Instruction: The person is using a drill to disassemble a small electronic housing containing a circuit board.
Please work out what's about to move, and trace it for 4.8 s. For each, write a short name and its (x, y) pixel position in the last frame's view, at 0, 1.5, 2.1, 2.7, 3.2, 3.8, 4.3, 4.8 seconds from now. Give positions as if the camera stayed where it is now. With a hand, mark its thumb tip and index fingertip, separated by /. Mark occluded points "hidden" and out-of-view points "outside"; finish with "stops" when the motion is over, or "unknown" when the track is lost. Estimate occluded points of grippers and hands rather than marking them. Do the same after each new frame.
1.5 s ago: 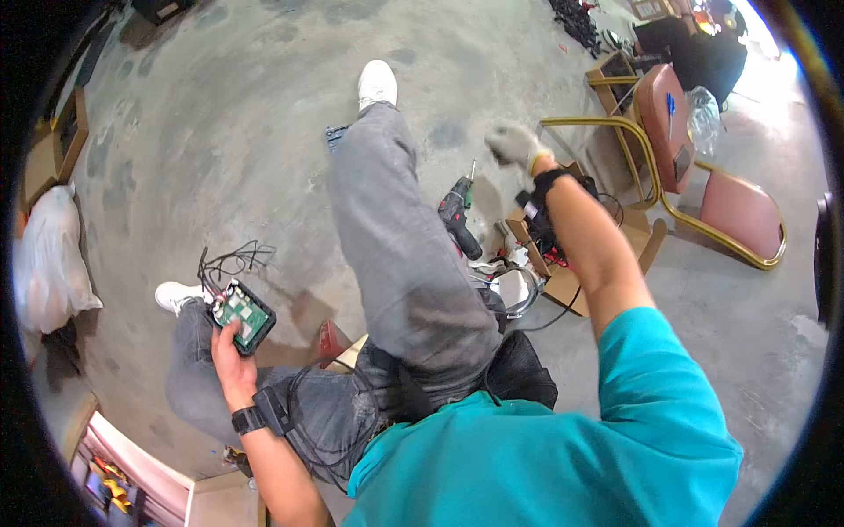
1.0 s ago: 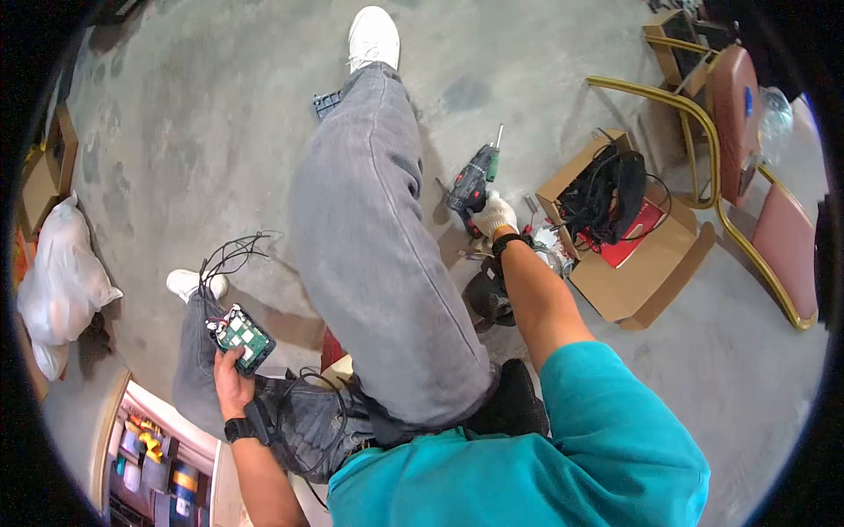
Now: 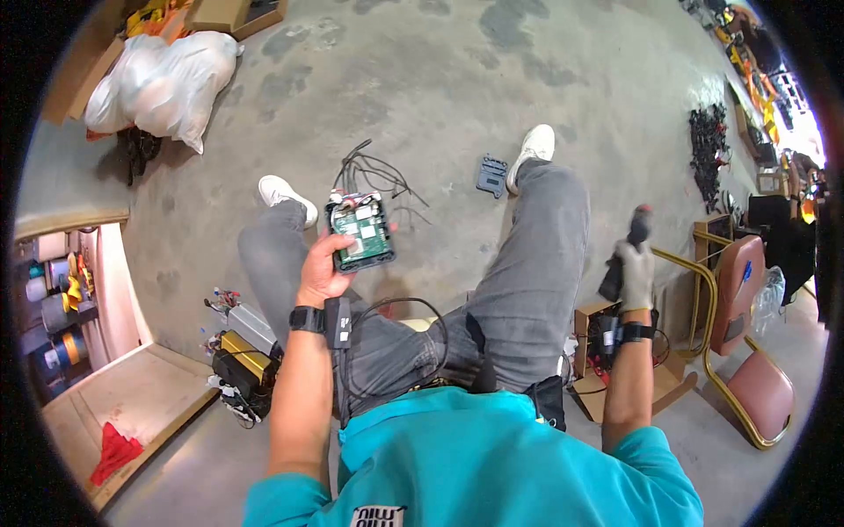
black and red cordless drill: (633, 241) (430, 295) stops
black housing with green circuit board and cables: (360, 232) (348, 272) stops
left hand: (349, 241)/(356, 198) (299, 238)/(338, 232) (297, 249)/(338, 233) (304, 247)/(344, 233) (307, 244)/(346, 232) (309, 249)/(343, 227) (307, 250)/(338, 227) (296, 243)/(340, 226)
right hand: (619, 244)/(620, 241) (425, 344)/(410, 315) (425, 341)/(411, 320) (424, 342)/(408, 319) (425, 339)/(408, 316) (424, 340)/(408, 318) (426, 336)/(411, 313) (427, 337)/(406, 305)

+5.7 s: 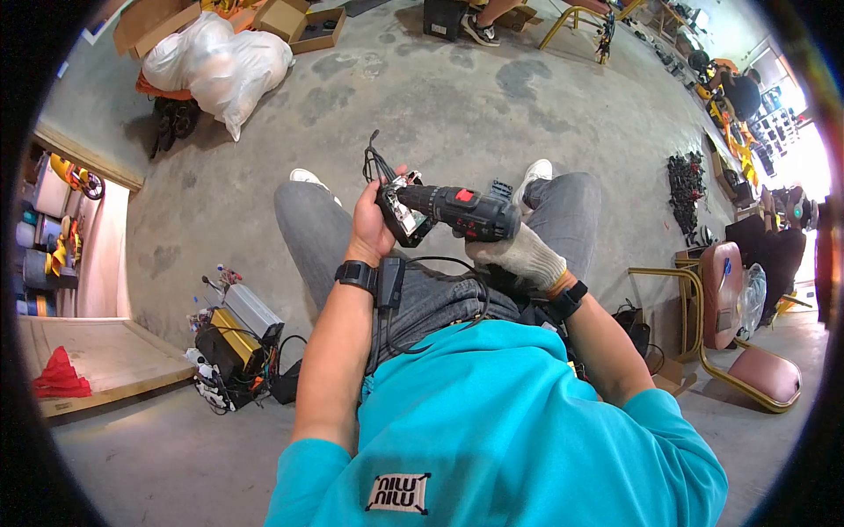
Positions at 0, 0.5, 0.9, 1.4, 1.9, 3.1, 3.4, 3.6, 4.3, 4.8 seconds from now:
black and red cordless drill: (473, 213) (475, 215) (474, 216) (472, 216) (470, 218) (475, 217) (485, 209) (491, 206) (477, 207) (476, 202)

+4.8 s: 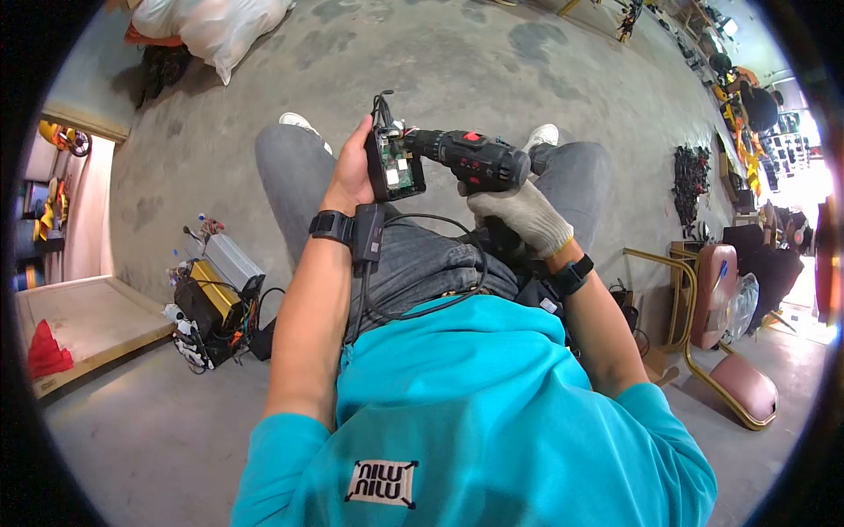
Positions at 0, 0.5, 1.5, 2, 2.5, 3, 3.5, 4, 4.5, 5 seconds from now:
black and red cordless drill: (483, 159) (481, 161) (480, 160) (483, 160) (497, 160) (494, 159) (487, 158) (489, 158) (491, 159) (524, 148)
black housing with green circuit board and cables: (396, 165) (394, 164) (392, 166) (391, 162) (391, 155) (392, 158) (394, 159) (394, 161) (394, 160) (395, 114)
left hand: (366, 117)/(402, 125) (368, 113)/(406, 128) (376, 120)/(410, 132) (370, 119)/(402, 128) (360, 109)/(394, 119) (364, 112)/(402, 123) (366, 113)/(405, 121) (370, 111)/(408, 121) (367, 111)/(407, 122) (421, 122)/(376, 103)
right hand: (467, 205)/(460, 191) (468, 207)/(462, 191) (466, 206)/(463, 197) (472, 207)/(461, 193) (481, 206)/(470, 186) (476, 202)/(471, 188) (474, 205)/(466, 189) (472, 203)/(464, 189) (472, 202)/(466, 190) (499, 189)/(490, 173)

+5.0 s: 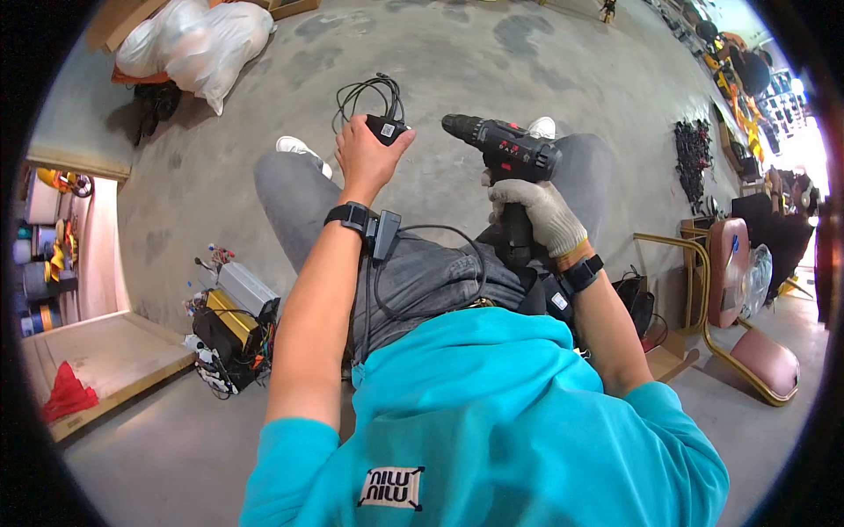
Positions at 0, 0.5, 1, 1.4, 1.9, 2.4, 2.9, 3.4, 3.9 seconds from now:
black and red cordless drill: (514, 152) (527, 152) (525, 154) (527, 153) (526, 152) (526, 152) (522, 150) (503, 170) (462, 199)
black housing with green circuit board and cables: (384, 130) (380, 132) (363, 135) (349, 152) (349, 156) (362, 160) (366, 158) (371, 158) (374, 154)
left hand: (411, 135)/(364, 121) (406, 141)/(364, 118) (389, 132)/(340, 118) (333, 112)/(345, 117) (301, 139)/(349, 117) (304, 138)/(364, 117) (315, 135)/(375, 119) (324, 136)/(369, 123) (336, 136)/(383, 127)
right hand: (494, 196)/(484, 180) (505, 192)/(497, 185) (506, 184)/(499, 184) (509, 177)/(502, 176) (504, 185)/(496, 179) (504, 183)/(496, 179) (504, 186)/(494, 178) (486, 216)/(477, 190) (463, 240)/(446, 213)

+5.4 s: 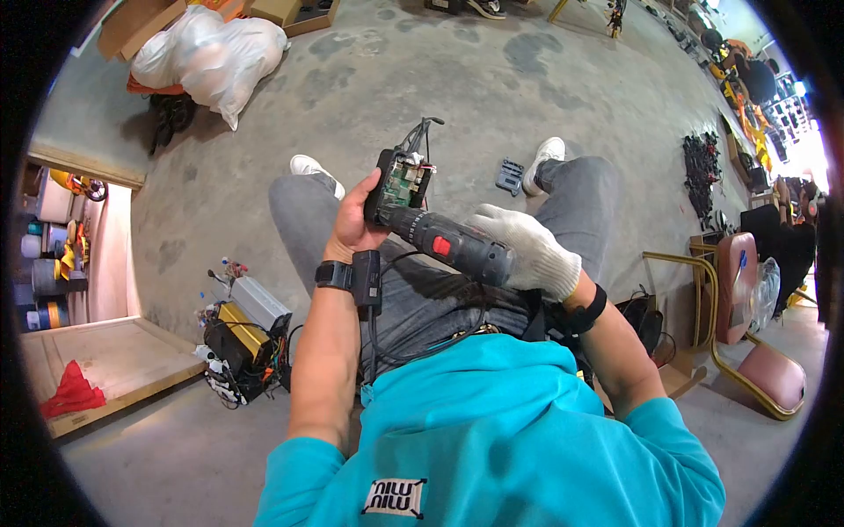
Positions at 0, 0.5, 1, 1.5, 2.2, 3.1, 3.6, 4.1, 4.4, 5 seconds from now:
black and red cordless drill: (455, 246) (455, 249) (457, 250) (473, 242) (473, 235) (459, 247) stops
black housing with green circuit board and cables: (400, 187) (400, 187) (399, 186) (391, 182) (386, 174) (400, 183) (403, 185) stops
left hand: (371, 168)/(410, 166) (370, 169)/(408, 169) (370, 169)/(408, 167) (362, 171)/(397, 164) (351, 165)/(386, 155) (372, 167)/(394, 170) (376, 170)/(400, 173) (380, 172)/(402, 174) stops

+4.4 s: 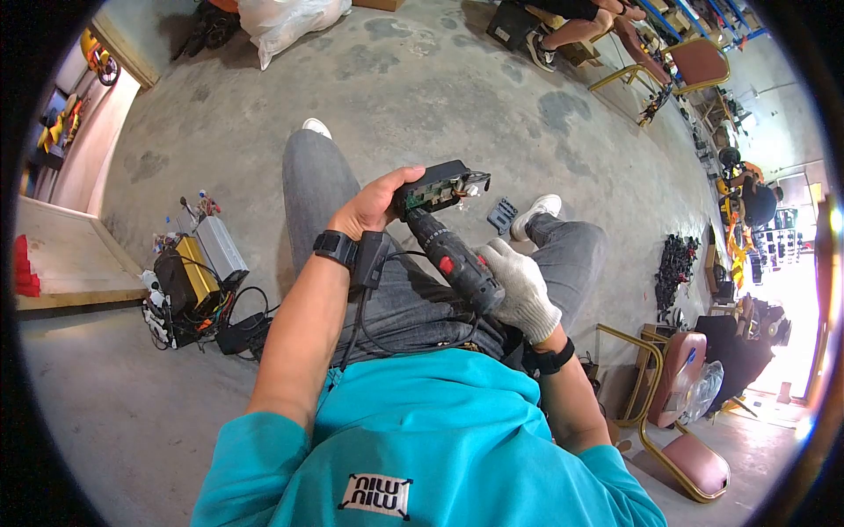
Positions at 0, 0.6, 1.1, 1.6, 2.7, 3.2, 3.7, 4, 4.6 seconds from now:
black and red cordless drill: (459, 266) (459, 267) (458, 266) (458, 267) (456, 269) (456, 269) (504, 254) (569, 209) (585, 211)
black housing with green circuit board and cables: (434, 188) (436, 190) (434, 189) (434, 189) (434, 187) (433, 187) (422, 170) (442, 179) (500, 203)
left hand: (415, 168)/(432, 177) (416, 170)/(434, 182) (416, 168)/(434, 181) (416, 170)/(432, 182) (412, 164)/(431, 179) (411, 166)/(427, 179) (391, 151)/(423, 156) (431, 211)/(438, 156) (476, 264)/(479, 180)
right hand: (469, 287)/(473, 257) (470, 288)/(478, 262) (472, 287)/(478, 261) (478, 289)/(478, 264) (475, 291)/(476, 262) (473, 289)/(475, 260) (493, 281)/(500, 245) (536, 249)/(527, 222) (546, 231)/(539, 206)

